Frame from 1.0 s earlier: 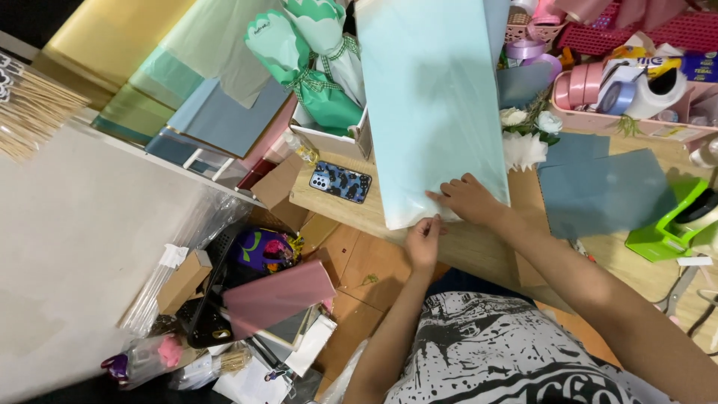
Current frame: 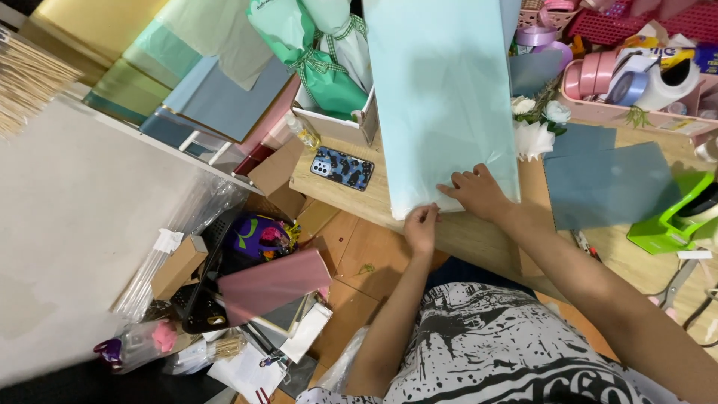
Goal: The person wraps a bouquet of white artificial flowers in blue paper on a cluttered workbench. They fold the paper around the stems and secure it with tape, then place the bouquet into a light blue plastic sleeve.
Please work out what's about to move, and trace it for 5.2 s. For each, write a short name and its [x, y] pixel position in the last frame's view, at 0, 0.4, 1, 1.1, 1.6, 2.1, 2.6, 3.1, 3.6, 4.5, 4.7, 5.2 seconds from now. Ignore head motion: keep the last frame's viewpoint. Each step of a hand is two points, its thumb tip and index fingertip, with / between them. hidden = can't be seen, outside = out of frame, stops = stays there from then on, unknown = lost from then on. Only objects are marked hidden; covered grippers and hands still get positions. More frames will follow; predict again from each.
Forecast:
left hand: [436, 203]/[439, 209] [429, 214]/[430, 219] [431, 212]/[434, 221] [429, 212]/[432, 221] [429, 218]/[435, 229] [425, 210]/[423, 216] [425, 220]/[431, 235] [427, 231]/[426, 244] [416, 213]/[410, 230] [413, 233]/[412, 246] [408, 236]/[414, 246] [407, 242]/[396, 237]
right hand: [462, 190]/[443, 186] [461, 182]/[448, 179] [435, 209]/[434, 197] [433, 207]/[430, 197] [425, 198]/[426, 195] [430, 197]/[434, 201] [439, 193]/[436, 201] [439, 195]/[430, 196] [438, 197]/[434, 203] [436, 196]/[423, 195] [436, 195]/[426, 196] [438, 199]/[432, 203]

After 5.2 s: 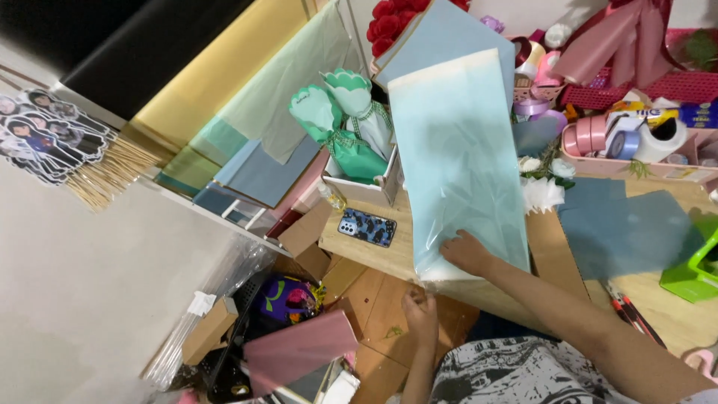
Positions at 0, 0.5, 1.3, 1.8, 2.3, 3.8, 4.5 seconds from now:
light blue wrapping paper pack in clear plastic sleeve: [458, 164] [458, 161] [460, 183] [461, 185] [461, 182] [462, 184] [491, 184]
left hand: [428, 293]/[418, 290] [434, 273]/[426, 246] [433, 281]/[415, 274] [443, 292]/[427, 270] [446, 286]/[422, 274] [480, 279]/[464, 267] [497, 225]/[505, 229]
right hand: [456, 251]/[450, 256] [458, 264]/[454, 262] [466, 279]/[462, 266] [461, 284]/[455, 264] [469, 280]/[464, 269] [502, 276]/[503, 271] [591, 225]/[587, 213]

